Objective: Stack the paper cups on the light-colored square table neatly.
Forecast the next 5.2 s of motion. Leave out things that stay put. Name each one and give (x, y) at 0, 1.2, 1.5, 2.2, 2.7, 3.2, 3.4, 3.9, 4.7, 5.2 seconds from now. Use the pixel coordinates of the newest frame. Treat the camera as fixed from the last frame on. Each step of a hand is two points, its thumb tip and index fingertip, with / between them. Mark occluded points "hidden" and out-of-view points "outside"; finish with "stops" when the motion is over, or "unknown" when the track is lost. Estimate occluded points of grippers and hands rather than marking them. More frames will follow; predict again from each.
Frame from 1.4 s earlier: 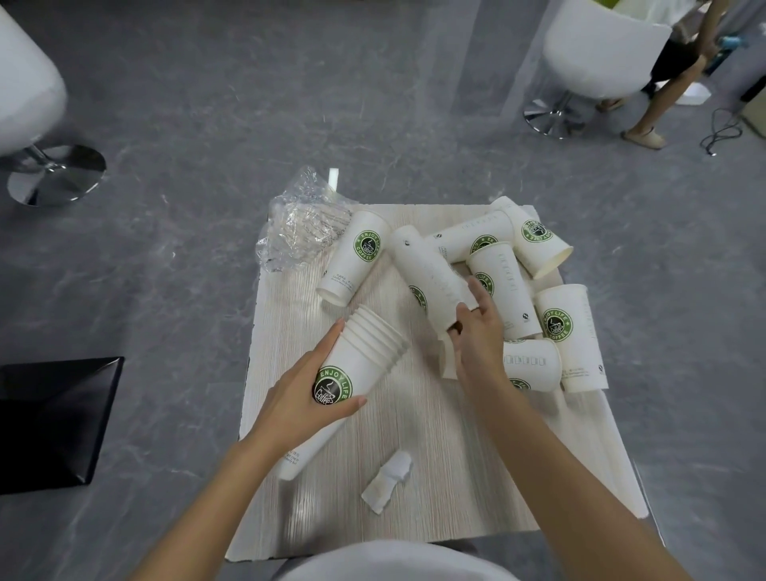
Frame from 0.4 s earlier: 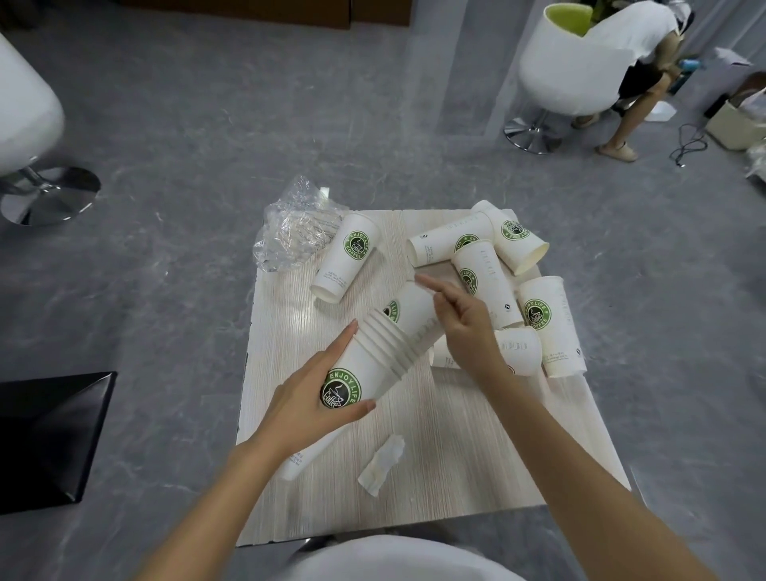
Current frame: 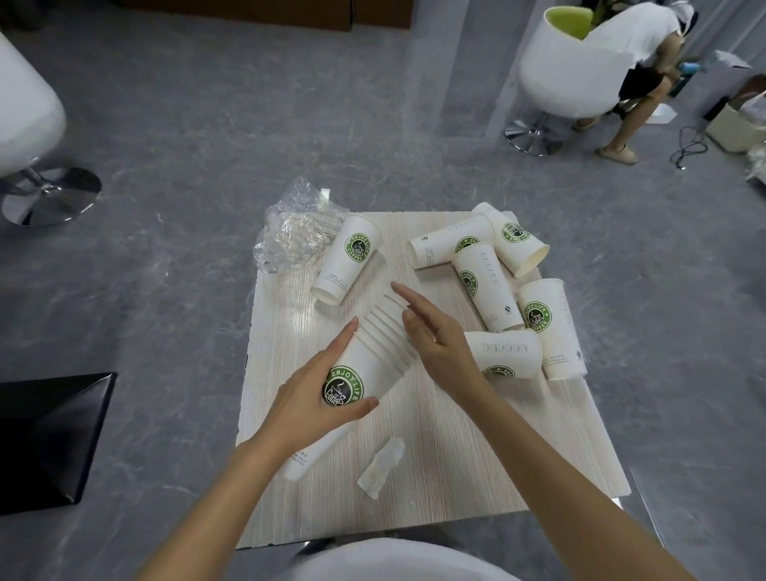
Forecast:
stack of white paper cups: (349, 386) (325, 346) (314, 327) (294, 344) (305, 369) (317, 388) (324, 392) (349, 388) (396, 396) (385, 392)
white paper cup with green logo: (346, 259) (346, 259) (346, 259) (352, 271) (375, 281) (405, 293) (399, 305) (402, 313) hidden hidden
left hand: (382, 402)/(353, 317) (355, 349)/(330, 281) (343, 327)/(316, 268) (324, 346)/(297, 287) (337, 372)/(310, 304) (351, 394)/(324, 315) (360, 398)/(334, 316) (382, 404)/(358, 316) (433, 410)/(416, 322) (414, 406)/(402, 322)
right hand: (403, 313)/(391, 286) (400, 262)/(389, 253) (379, 234)/(371, 223) (369, 236)/(360, 223) (414, 249)/(403, 234) (445, 253)/(434, 233) (426, 275)/(410, 260) (413, 313)/(399, 294) (518, 334)/(509, 318) (528, 347)/(536, 325)

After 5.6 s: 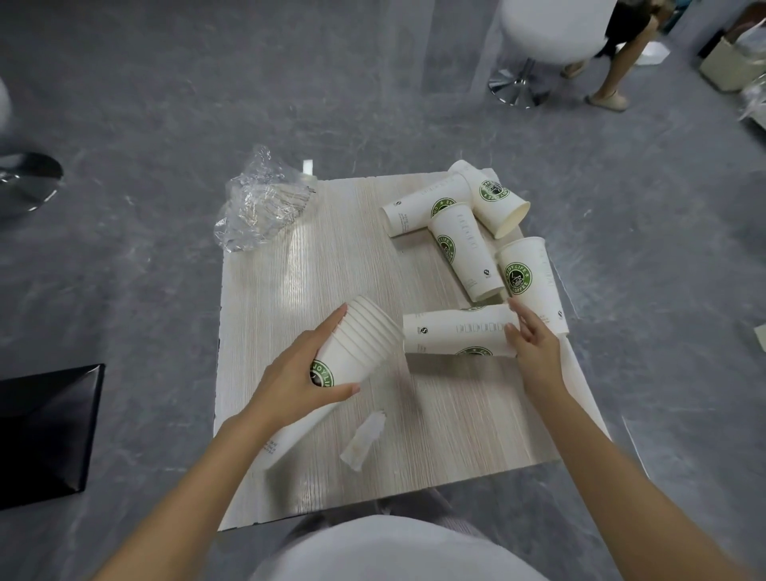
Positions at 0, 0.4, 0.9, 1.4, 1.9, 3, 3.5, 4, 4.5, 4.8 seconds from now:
stack of white paper cups: (330, 379) (325, 384) (329, 380) (345, 370) (357, 363) (354, 315) (345, 328) (325, 357) (328, 372) (334, 372)
white paper cup with green logo: (461, 331) (453, 297) (420, 299) (404, 299) (408, 294) hidden hidden hidden hidden hidden
white paper cup with green logo: (467, 250) (467, 250) (467, 250) (467, 250) (467, 250) (468, 264) (455, 305) (448, 276) (421, 270) (413, 287)
left hand: (360, 387)/(341, 304) (355, 395)/(337, 308) (362, 394)/(350, 306) (379, 389)/(360, 298) (396, 375)/(370, 285) (386, 322)/(357, 255) (377, 333)/(351, 263) (357, 365)/(331, 284) (363, 381)/(341, 294) (370, 383)/(349, 294)
right hand: (505, 331)/(507, 299) (512, 280)/(509, 250) (447, 281)/(428, 260) (408, 308)/(396, 281) (409, 299)/(398, 273) (453, 222)/(445, 207) (442, 257)/(431, 247) (480, 222)/(461, 209) (455, 230)/(437, 215) (428, 267)/(406, 251)

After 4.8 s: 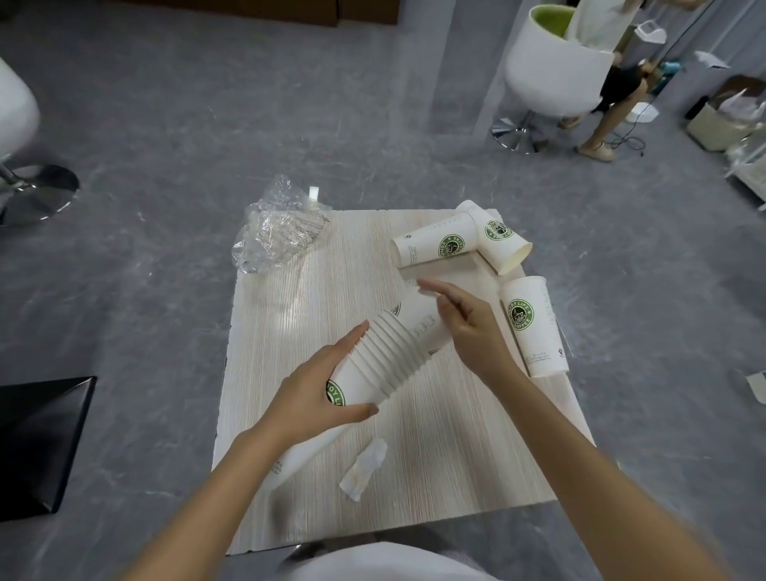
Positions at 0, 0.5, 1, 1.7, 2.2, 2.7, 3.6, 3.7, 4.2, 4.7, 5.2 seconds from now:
stack of white paper cups: (345, 395) (365, 385) (396, 368) (424, 346) (421, 344) (391, 359) (376, 373) (378, 366) (382, 357) (380, 334) (371, 326)
white paper cup with green logo: (423, 317) (424, 314) (453, 302) hidden hidden hidden hidden hidden hidden hidden hidden
white paper cup with green logo: (535, 325) (535, 325) (535, 325) (535, 325) (536, 324) (502, 289) (442, 298) (441, 290) (436, 288) hidden hidden
left hand: (378, 409)/(363, 320) (402, 399)/(387, 312) (429, 380)/(414, 298) (451, 354)/(434, 285) (449, 352)/(433, 285) (418, 369)/(402, 297) (407, 387)/(393, 304) (406, 382)/(393, 302) (413, 367)/(397, 292) (407, 342)/(387, 276) (398, 333)/(379, 273)
right hand: (439, 299)/(419, 283) (422, 325)/(416, 298) (448, 308)/(441, 289) (528, 267)/(517, 262) (515, 281)/(505, 280) (534, 244)/(522, 238) (453, 281)/(442, 268) (444, 287)/(436, 270) (432, 292)/(423, 276) (478, 238)/(469, 232) (471, 226)/(474, 213)

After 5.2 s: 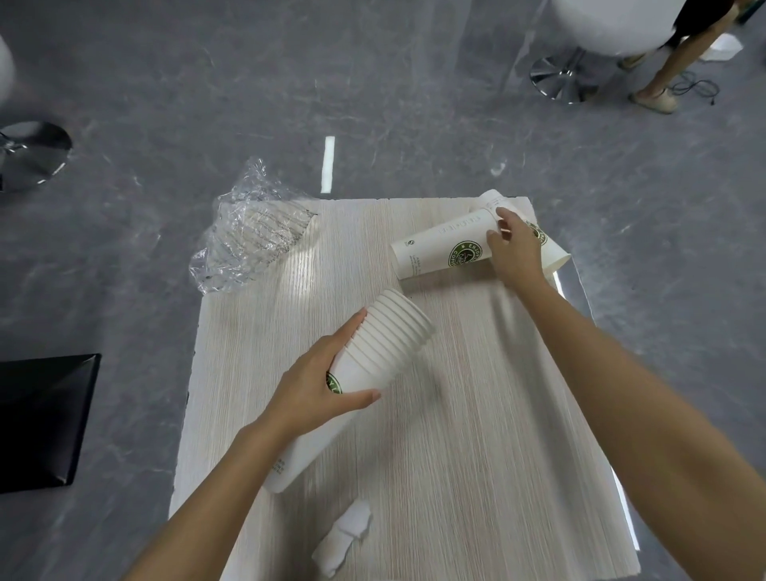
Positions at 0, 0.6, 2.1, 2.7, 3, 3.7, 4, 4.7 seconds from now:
stack of white paper cups: (347, 386) (329, 400) (335, 447) (371, 413) (373, 393) (373, 380) (360, 380) (330, 421)
white paper cup with green logo: (446, 244) (425, 266) (422, 338) hidden hidden hidden hidden hidden
white paper cup with green logo: (533, 236) (533, 236) (533, 236) (533, 236) (533, 236) (508, 244) (494, 243) (443, 302)
left hand: (382, 397)/(363, 309) (365, 413)/(345, 322) (375, 477)/(361, 362) (406, 432)/(392, 333) (408, 414)/(391, 316) (403, 395)/(386, 307) (393, 397)/(374, 305) (364, 447)/(345, 337)
right hand: (492, 232)/(497, 212) (477, 262)/(467, 242) (420, 360)/(407, 329) (485, 316)/(489, 285) (541, 287)/(561, 260) (534, 273)/(546, 247) (546, 259)/(552, 224) (483, 261)/(458, 239)

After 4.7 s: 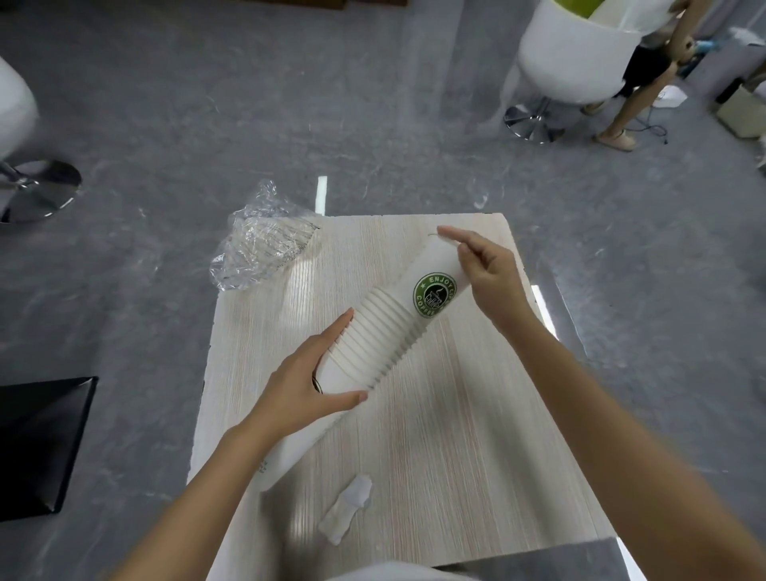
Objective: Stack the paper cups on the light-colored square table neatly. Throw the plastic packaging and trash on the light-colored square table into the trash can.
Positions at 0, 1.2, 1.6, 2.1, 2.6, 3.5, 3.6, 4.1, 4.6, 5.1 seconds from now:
stack of white paper cups: (339, 382) (338, 372) (325, 343) (308, 250) (314, 243) stops
white paper cup with green logo: (431, 281) (381, 285) hidden hidden hidden hidden hidden hidden hidden hidden
crumpled clear plastic packaging: (263, 238) (263, 238) (263, 238) (263, 238) (263, 238) (263, 238) (263, 238) (263, 238) (263, 238) (253, 223)
left hand: (369, 398)/(351, 311) (366, 388)/(323, 297) (356, 351)/(313, 277) (331, 288)/(288, 224) (333, 279)/(294, 221) (259, 314)/(264, 300) (256, 337)/(260, 324) (254, 370)/(263, 348) (260, 382)/(265, 347) (261, 381)/(264, 346)
right hand: (461, 248)/(441, 231) (378, 313)/(427, 262) (322, 335)/(359, 267) (298, 278)/(326, 207) (308, 270)/(335, 207) (352, 306)/(346, 290) (341, 328)/(330, 313) (230, 288)/(226, 273) (217, 205)/(229, 188) (237, 258)/(258, 240)

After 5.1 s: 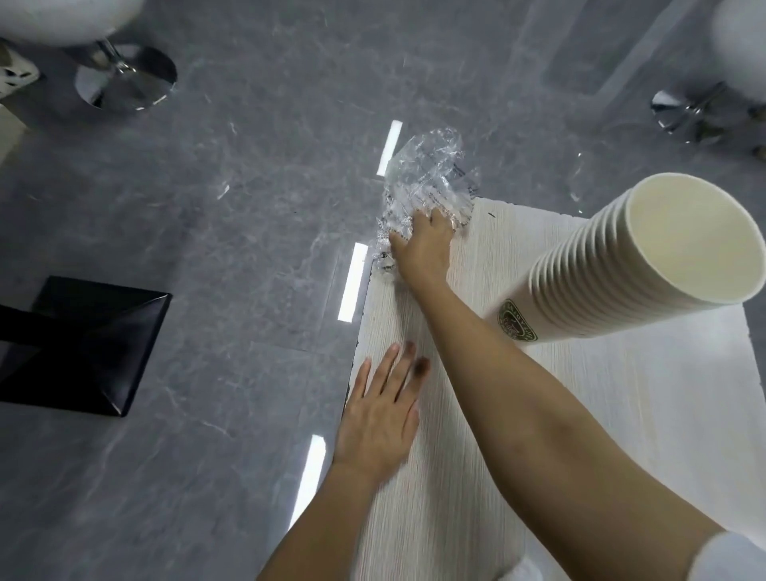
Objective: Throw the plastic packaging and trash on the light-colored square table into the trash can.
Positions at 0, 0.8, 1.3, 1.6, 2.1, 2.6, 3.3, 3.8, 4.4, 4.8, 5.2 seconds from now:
crumpled clear plastic packaging: (427, 194) (377, 339) (559, 522) outside outside outside hidden hidden outside outside outside
crumpled white tissue: (522, 571) (522, 571) (522, 571) outside (493, 578) outside hidden hidden outside outside outside
left hand: (411, 402)/(418, 357) (412, 405)/(402, 400) (461, 530)/(462, 504) outside/(521, 561) outside outside unknown
right hand: (395, 233)/(419, 213) (389, 345)/(383, 344) (571, 544)/(577, 554) outside outside outside unknown

